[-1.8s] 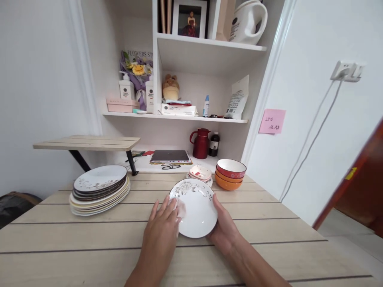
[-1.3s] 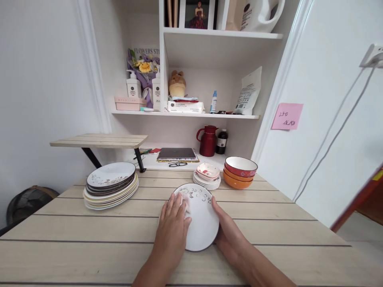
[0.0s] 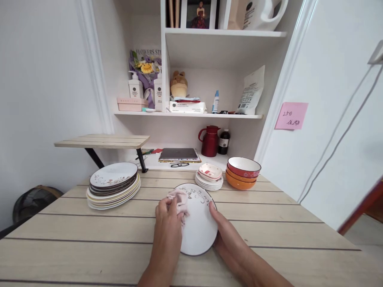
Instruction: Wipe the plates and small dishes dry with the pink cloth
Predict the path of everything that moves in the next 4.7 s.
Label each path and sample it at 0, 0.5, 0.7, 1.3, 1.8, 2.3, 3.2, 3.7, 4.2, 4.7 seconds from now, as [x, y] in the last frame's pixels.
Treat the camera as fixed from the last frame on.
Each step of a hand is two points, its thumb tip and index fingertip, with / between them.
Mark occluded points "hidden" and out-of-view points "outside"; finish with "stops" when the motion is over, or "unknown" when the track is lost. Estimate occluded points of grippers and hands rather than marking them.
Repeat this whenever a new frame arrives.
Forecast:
white floral plate with dark rim: [191, 219] [190, 217] [202, 206] [196, 215] [189, 225] [191, 226] [191, 220] [192, 219] [192, 219] [207, 205]
pink cloth: [179, 204] [195, 210] [205, 214] [187, 212] [183, 207] [183, 203] [201, 208] [203, 222] [206, 225] [201, 223]
left hand: [176, 212]/[178, 198] [207, 231]/[217, 220] [208, 233]/[218, 231] [194, 229]/[193, 221] [179, 214]/[182, 201] [192, 218]/[192, 202] [210, 232]/[213, 234] [205, 233]/[203, 211] [198, 232]/[211, 212] [203, 227]/[208, 221]
right hand: [210, 201]/[195, 203] [215, 198]/[192, 205] [225, 192]/[201, 196] [218, 196]/[199, 203] [210, 201]/[193, 207] [213, 200]/[192, 205] [216, 197]/[193, 204] [217, 197]/[194, 206] [216, 198]/[196, 203] [228, 191]/[208, 192]

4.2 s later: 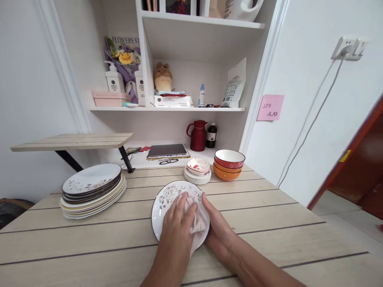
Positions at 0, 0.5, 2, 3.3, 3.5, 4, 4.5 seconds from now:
white floral plate with dark rim: [180, 217] [194, 200] [181, 216] [177, 233] [187, 211] [185, 209] [178, 220]
pink cloth: [194, 221] [189, 220] [192, 224] [169, 201] [169, 205] [198, 226] [201, 228]
left hand: [187, 229]/[199, 207] [191, 223]/[196, 216] [186, 233]/[204, 219] [169, 212]/[178, 197] [168, 212]/[176, 199] [194, 228]/[207, 215] [190, 231]/[207, 209]
right hand: [203, 193]/[183, 200] [214, 184]/[195, 188] [203, 192]/[183, 201] [196, 196]/[180, 203] [206, 190]/[189, 194] [207, 189]/[187, 196] [201, 194]/[182, 205]

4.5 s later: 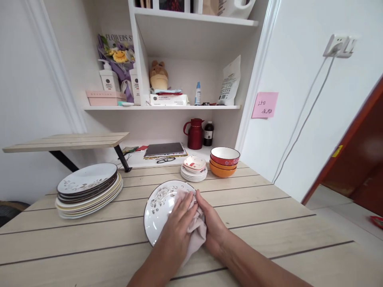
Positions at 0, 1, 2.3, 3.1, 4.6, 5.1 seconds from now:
white floral plate with dark rim: [174, 217] [178, 225] [181, 207] [193, 240] [189, 234] [188, 233]
pink cloth: [195, 223] [176, 222] [178, 203] [189, 229] [187, 226] [183, 228]
left hand: [185, 226]/[202, 206] [170, 213]/[178, 198] [176, 212]/[171, 199] [186, 236]/[183, 220] [186, 236]/[178, 216] [181, 234]/[177, 218]
right hand: [196, 191]/[177, 202] [194, 192]/[179, 199] [197, 186]/[200, 177] [189, 206]/[192, 193] [191, 229]/[191, 208] [194, 213]/[182, 216]

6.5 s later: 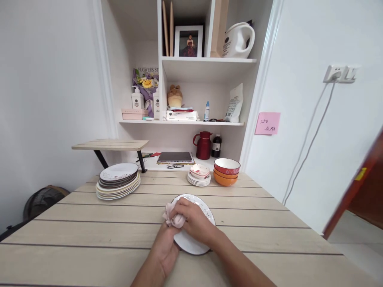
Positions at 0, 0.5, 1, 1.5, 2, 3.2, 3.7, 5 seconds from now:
white floral plate with dark rim: [192, 224] [184, 217] [187, 220] stops
pink cloth: [175, 216] [196, 208] [180, 219] [199, 218] [180, 205] [198, 212] [174, 211] [198, 209]
left hand: [187, 223]/[184, 210] [178, 215]/[176, 208] [166, 208]/[180, 204] [170, 209]/[181, 207] [169, 209]/[179, 205] [174, 211]/[180, 208] [167, 208]/[179, 204] [177, 213]/[176, 208]
right hand: [179, 221]/[169, 221] [202, 210]/[194, 209] [182, 224]/[173, 220] [204, 226]/[197, 223] [184, 208]/[175, 201] [202, 216]/[195, 213] [180, 220]/[171, 200] [206, 211]/[198, 211]

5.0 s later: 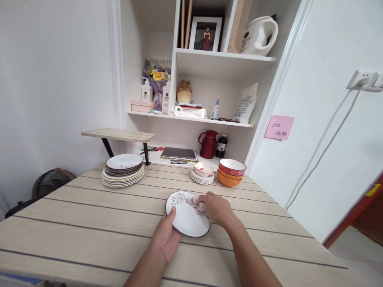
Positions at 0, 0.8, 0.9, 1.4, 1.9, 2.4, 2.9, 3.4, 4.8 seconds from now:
pink cloth: [199, 205] [201, 213] [200, 225] [186, 195] [180, 216] [200, 208] [176, 203] [199, 209] [196, 210]
left hand: [179, 206]/[178, 201] [172, 204]/[174, 199] [171, 204]/[175, 199] [176, 204]/[177, 199] [169, 202]/[182, 201] [177, 206]/[176, 199] [173, 202]/[179, 198] [179, 207]/[177, 201] [180, 209]/[176, 201]
right hand: [208, 208]/[199, 207] [210, 217]/[202, 215] [209, 231]/[197, 229] [193, 202]/[187, 196] [186, 223]/[176, 218] [207, 213]/[200, 211] [180, 209]/[173, 205] [208, 216]/[200, 213] [204, 218]/[196, 212]

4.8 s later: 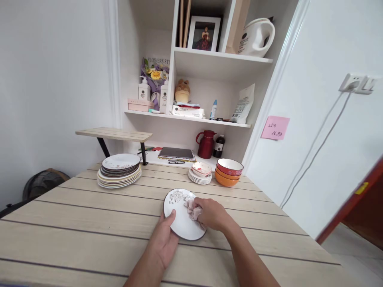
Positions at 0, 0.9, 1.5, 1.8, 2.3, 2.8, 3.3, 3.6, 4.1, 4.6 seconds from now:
pink cloth: [194, 210] [171, 204] [193, 214] [183, 202] [195, 220] [180, 229] [171, 203] [183, 193] [187, 227] [186, 193]
left hand: [178, 209]/[174, 201] [183, 216]/[178, 202] [176, 208]/[172, 201] [179, 209]/[174, 200] [176, 207]/[173, 201] [163, 202]/[183, 203] [168, 201]/[177, 199] [173, 204]/[174, 199] stops
right hand: [202, 218]/[194, 212] [181, 211]/[171, 203] [203, 223]/[195, 220] [191, 210]/[184, 201] [205, 227]/[198, 219] [190, 232]/[176, 228] [179, 211]/[170, 203] [190, 197]/[184, 191] [194, 234]/[186, 226] [192, 199]/[186, 190]

